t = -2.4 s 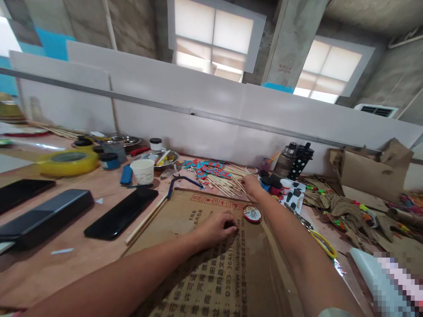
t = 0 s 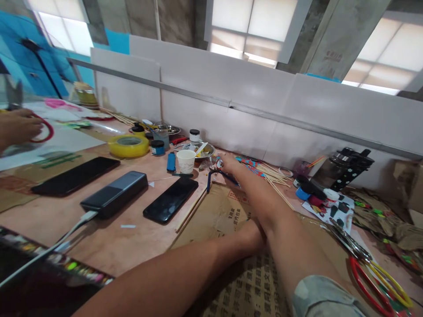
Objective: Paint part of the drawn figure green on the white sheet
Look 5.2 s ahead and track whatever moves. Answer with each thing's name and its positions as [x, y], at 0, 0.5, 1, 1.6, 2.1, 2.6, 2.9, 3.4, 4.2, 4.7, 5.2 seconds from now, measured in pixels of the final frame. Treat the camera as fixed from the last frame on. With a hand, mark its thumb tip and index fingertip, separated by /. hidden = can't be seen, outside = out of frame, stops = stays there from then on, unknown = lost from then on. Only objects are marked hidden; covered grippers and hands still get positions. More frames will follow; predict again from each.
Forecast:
small red spool with white label: [296, 224] [296, 224] [296, 224] [296, 224] [292, 224] [287, 230] [287, 228] [291, 228] [244, 185] [224, 167] [224, 168]
right hand: [219, 167]/[219, 160] [221, 172]/[215, 161] [221, 171]/[217, 157] [292, 209]/[289, 192] [285, 230]/[292, 210] [279, 237]/[284, 211] [279, 238]/[284, 211] [280, 236]/[285, 211] [278, 237]/[279, 214] stops

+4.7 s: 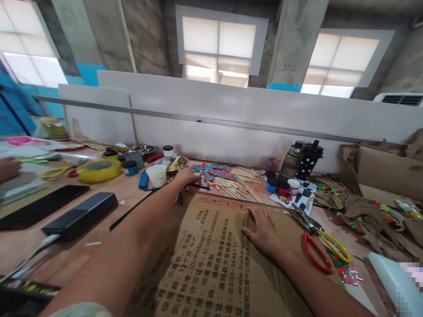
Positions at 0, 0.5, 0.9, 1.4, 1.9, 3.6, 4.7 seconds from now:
brown printed cardboard sheet: [218, 251] [218, 251] [218, 251] [218, 251] [218, 251] [243, 236] [227, 235]
white sheet with line drawing: hidden hidden hidden hidden hidden [205, 268] outside
left hand: [198, 177]/[194, 175] [198, 176]/[195, 173] [198, 172]/[192, 173] [243, 218]/[242, 217] [255, 243]/[254, 236] [245, 287]/[273, 262] outside/[272, 291]
right hand: [244, 228]/[245, 210] [244, 228]/[245, 211] [244, 228]/[243, 211] [248, 220]/[251, 206] outside/[262, 282] [258, 280]/[249, 269] outside

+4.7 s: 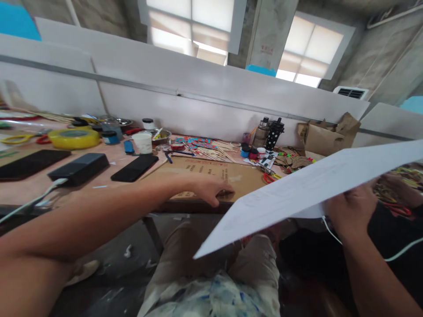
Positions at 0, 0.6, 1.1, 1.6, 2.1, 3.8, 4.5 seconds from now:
white sheet with line drawing: [307, 189] [254, 182] [223, 178] [219, 184] [219, 179] [219, 179] [211, 169]
left hand: [217, 207]/[236, 195] [222, 166]/[228, 185] [213, 168]/[213, 162] [199, 171]/[200, 167] [202, 159]/[200, 161] [203, 162]/[200, 157] [192, 150]/[191, 144]

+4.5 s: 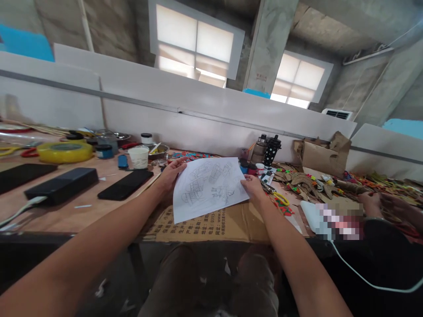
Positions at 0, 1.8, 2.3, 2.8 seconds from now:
white sheet with line drawing: [209, 186] [221, 172] [218, 168] [216, 173]
right hand: [239, 181]/[241, 178] [239, 183]/[240, 180] [250, 172]/[248, 172] [248, 176]/[249, 175]

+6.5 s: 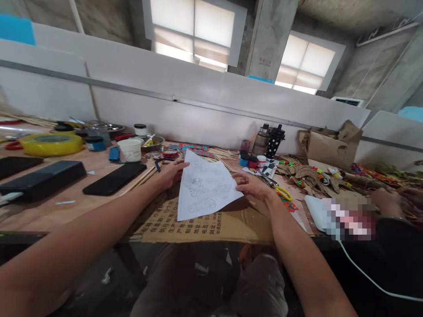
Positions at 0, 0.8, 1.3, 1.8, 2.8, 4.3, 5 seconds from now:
white sheet with line drawing: [205, 188] [206, 184] [207, 185] [208, 183] [213, 182] [213, 190] [212, 190]
right hand: [236, 192]/[231, 179] [231, 188]/[232, 175] [234, 188]/[234, 176] [233, 186]/[232, 185] [236, 184]/[237, 182] [238, 183]/[240, 183] [228, 194]/[233, 184]

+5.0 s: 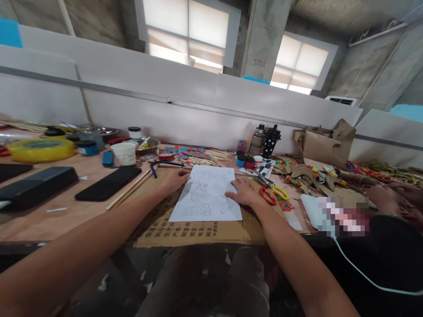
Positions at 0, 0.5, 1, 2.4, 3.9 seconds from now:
right hand: [224, 195]/[229, 185] [224, 197]/[229, 187] [224, 192]/[229, 186] [220, 190]/[221, 182] [264, 176]/[268, 178]

